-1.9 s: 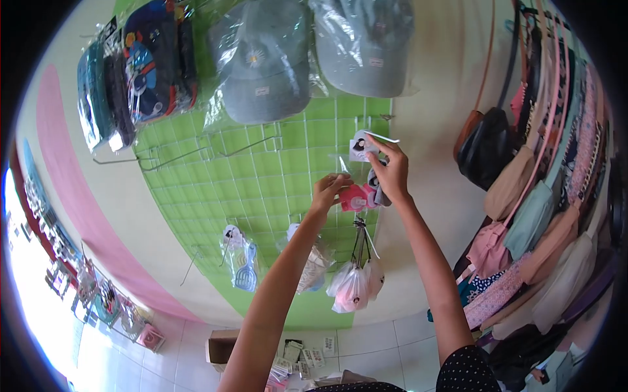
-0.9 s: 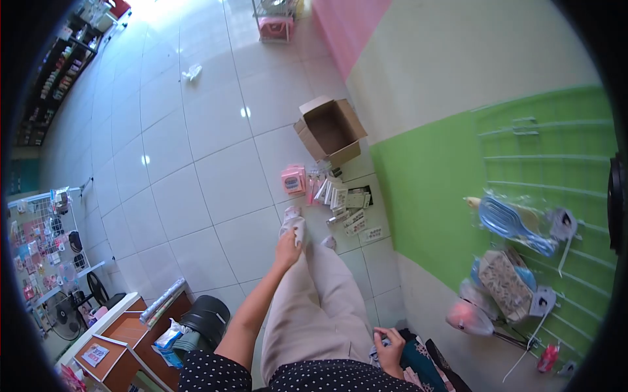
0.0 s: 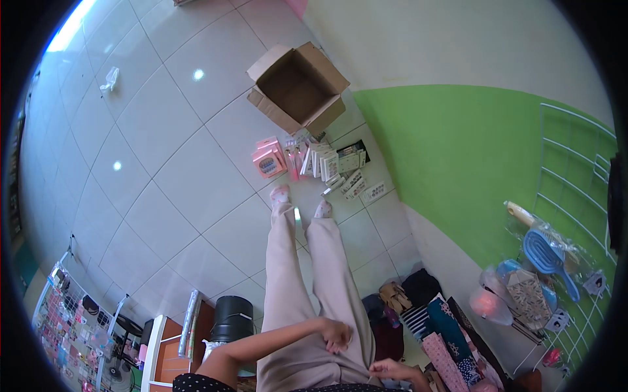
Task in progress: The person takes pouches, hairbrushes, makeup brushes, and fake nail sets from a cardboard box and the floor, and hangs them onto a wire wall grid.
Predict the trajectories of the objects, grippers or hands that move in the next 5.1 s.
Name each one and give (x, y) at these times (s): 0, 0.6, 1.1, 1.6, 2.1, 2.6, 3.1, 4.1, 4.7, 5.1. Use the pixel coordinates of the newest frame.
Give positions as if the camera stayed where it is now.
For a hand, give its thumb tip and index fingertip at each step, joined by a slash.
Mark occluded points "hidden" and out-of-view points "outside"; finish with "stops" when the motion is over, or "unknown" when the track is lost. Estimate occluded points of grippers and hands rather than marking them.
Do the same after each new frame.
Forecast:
packaged pink makeup brush: (298, 159) (298, 159) (298, 159) (299, 165) (350, 266) (408, 378) outside (474, 390) (479, 387) (480, 385)
packaged pink makeup brush: (290, 161) (290, 161) (296, 172) (293, 170) (343, 266) (376, 383) outside (460, 379) (465, 375) (463, 373)
grey cloth: hidden hidden hidden hidden (370, 343) outside outside outside (471, 386) (471, 389)
left hand: (347, 338)/(340, 340) (295, 151)/(286, 137) (296, 150)/(291, 149) (291, 158)/(289, 158) (334, 262)/(338, 257) (399, 383)/(403, 367) outside/(442, 386) outside/(454, 384) (453, 390)/(456, 381) (453, 381)/(455, 376)
right hand: (370, 372)/(370, 371) (358, 304)/(364, 314) (356, 298)/(360, 309) (354, 312)/(358, 322) (366, 326)/(377, 315) (389, 381)/(389, 373) outside/(450, 387) outside (466, 389)/(471, 389) (465, 391)/(471, 391)

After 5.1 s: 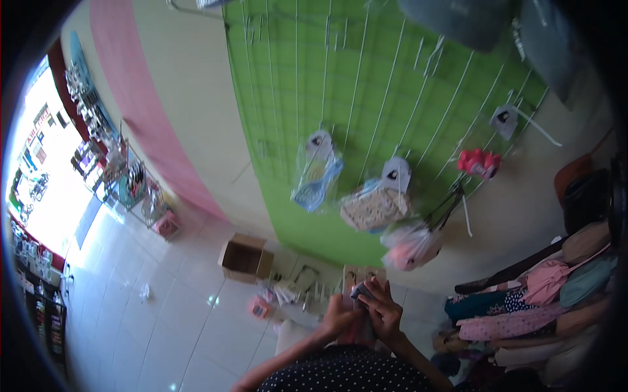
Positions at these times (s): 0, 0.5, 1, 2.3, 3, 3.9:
packaged pink makeup brush: (373, 284) (344, 274) (409, 123) (420, 103) (426, 22) (430, 107)
packaged pink makeup brush: (351, 294) (317, 269) (341, 108) (305, 176) (405, 127) (415, 116)
grey cloth: (360, 293) (331, 262) (418, 208) (429, 144) (442, 200) (441, 150)
left hand: (358, 309)/(358, 304) (332, 279)/(332, 267) (382, 131)/(383, 109) (311, 150)/(321, 153) (426, 90)/(430, 115) (418, 70)/(426, 95)
right hand: (371, 303)/(361, 295) (349, 276)/(337, 269) (421, 150)/(452, 95) (433, 105)/(439, 82) (438, 130)/(464, 76) (443, 93)/(449, 70)

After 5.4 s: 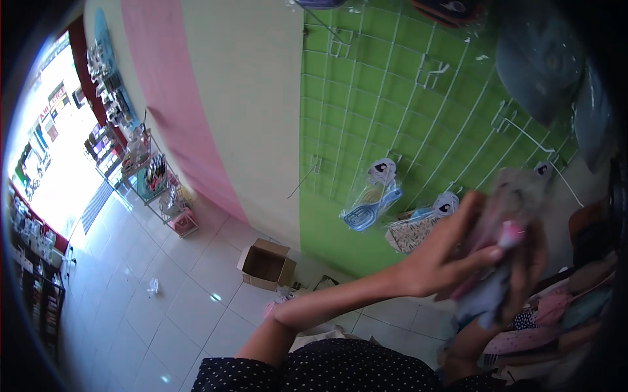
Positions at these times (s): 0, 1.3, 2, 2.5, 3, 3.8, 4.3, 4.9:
packaged pink makeup brush: (520, 211) (332, 231) (556, 228) (555, 235) (536, 207) (531, 186) stops
packaged pink makeup brush: (496, 230) (236, 285) hidden hidden (295, 260) (542, 246) (557, 235) (544, 221)
grey cloth: (484, 299) (338, 257) (544, 256) (548, 266) (537, 235) (530, 295) (542, 282) (535, 268)
left hand: (493, 250)/(482, 200) (224, 269)/(237, 271) (297, 237)/(306, 240) (304, 259)/(317, 263) (308, 264)/(316, 265) (560, 237)/(556, 239) (574, 212)/(573, 237) (558, 191)/(560, 204)
right hand: (515, 239)/(513, 214) (348, 228)/(349, 224) (572, 227)/(584, 216) (573, 231)/(582, 217) (555, 205)/(562, 193) (535, 261)/(567, 239) (561, 238)/(582, 226) (555, 224)/(572, 209)

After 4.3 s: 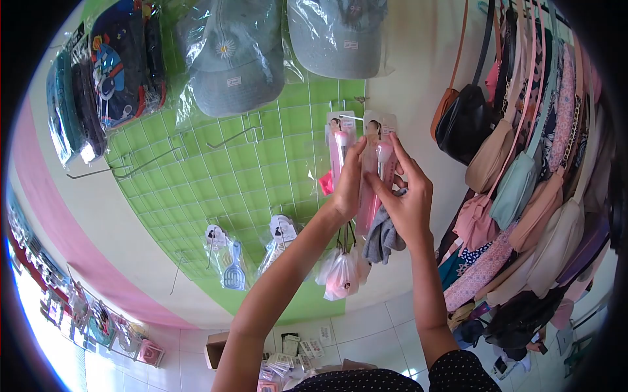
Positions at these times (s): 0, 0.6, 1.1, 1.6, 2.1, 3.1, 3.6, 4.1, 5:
packaged pink makeup brush: (376, 173) (360, 172) (347, 159) stops
grey cloth: (385, 234) (375, 225) (335, 239) (333, 378) hidden hidden outside (301, 390) (321, 359)
packaged blue fabric item: hidden hidden hidden hidden hidden (287, 350) (276, 368) (282, 383) (279, 331)
packaged white case with small motifs: hidden hidden hidden (283, 347) (283, 347) (274, 335) (237, 357) (212, 374) (250, 347)
packaged white case with pink pattern: hidden hidden hidden hidden hidden hidden (253, 362) (240, 382) (283, 368)
black-edged makeup brush set pack: (290, 340) (290, 340) (290, 340) (290, 340) (290, 340) (270, 326) (256, 346) (244, 355) (236, 323)
left hand: (361, 137)/(399, 157) (341, 135)/(368, 141) outside (188, 390)/(187, 379) (274, 363)/(268, 361) (277, 337)/(271, 336) (237, 357)/(243, 354) (214, 373)/(220, 367) (253, 347)/(260, 340)
right hand: (372, 175)/(394, 137) (362, 167)/(375, 134) (334, 199)/(338, 176) (321, 368)/(317, 365) (341, 381)/(343, 379) (353, 377)/(354, 375) (324, 383)/(327, 381) (271, 387)/(276, 384) (288, 341)/(290, 340)

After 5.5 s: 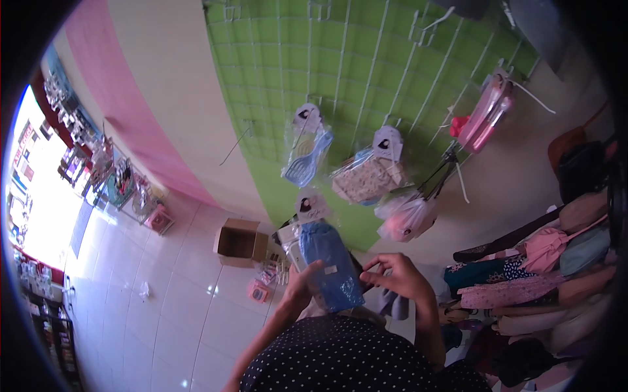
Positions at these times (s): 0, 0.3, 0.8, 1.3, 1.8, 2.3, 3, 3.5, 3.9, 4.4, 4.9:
grey cloth: (394, 304) (398, 298) (404, 289) (409, 279) (517, 252) (541, 198) (505, 156) (392, 301) (393, 298) (405, 293) (447, 267)
packaged blue fabric item: (329, 263) (333, 243) (348, 266) (363, 271) (484, 229) (519, 178) (483, 142) stops
packaged white case with small motifs: (292, 247) (306, 240) (326, 247) (343, 248) (342, 266) (340, 264) (338, 262) (358, 258) (361, 269) (392, 257) (458, 232)
black-edged makeup brush set pack: (286, 233) (300, 231) (322, 233) (343, 226) (372, 275) (370, 271) (366, 265) (353, 226) (342, 229) (344, 240) hidden
left hand: (320, 262)/(318, 253) (328, 268)/(328, 259) (351, 270)/(348, 261) (358, 272)/(354, 261) (345, 272)/(344, 261) unknown
right hand: (362, 277)/(366, 271) (324, 265)/(333, 263) (369, 244)/(380, 244) (397, 234)/(397, 236) (532, 200)/(538, 181) (556, 148)/(560, 129) (523, 121)/(530, 112) (364, 270)/(378, 251) (370, 276)/(378, 262) (398, 258)/(398, 255) (464, 233)/(468, 223)

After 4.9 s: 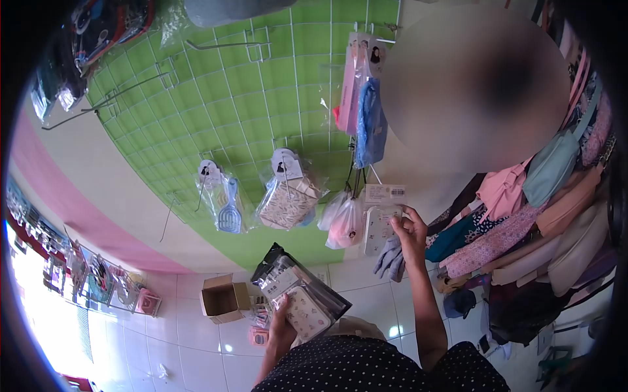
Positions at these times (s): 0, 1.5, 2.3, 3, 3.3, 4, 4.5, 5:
grey cloth: (391, 260) (383, 247) (211, 302) (187, 286) (192, 269) (206, 259) (256, 348) (285, 341)
packaged white case with small motifs: (383, 222) (375, 209) (183, 270) (169, 261) (175, 242) (177, 215) stops
packaged white case with pink pattern: hidden (295, 312) (219, 332) (191, 367) (192, 360) (192, 346) (233, 336) (265, 313)
black-edged makeup brush set pack: hidden (290, 282) (210, 310) (181, 351) (182, 344) (187, 326) (209, 305) (240, 318)
right hand: (393, 218)/(396, 206) (388, 207)/(391, 199) (194, 269)/(200, 245) (174, 257)/(178, 253) (181, 240)/(186, 236) (191, 243)/(194, 234) (233, 334)/(236, 315) (262, 308)/(267, 305)

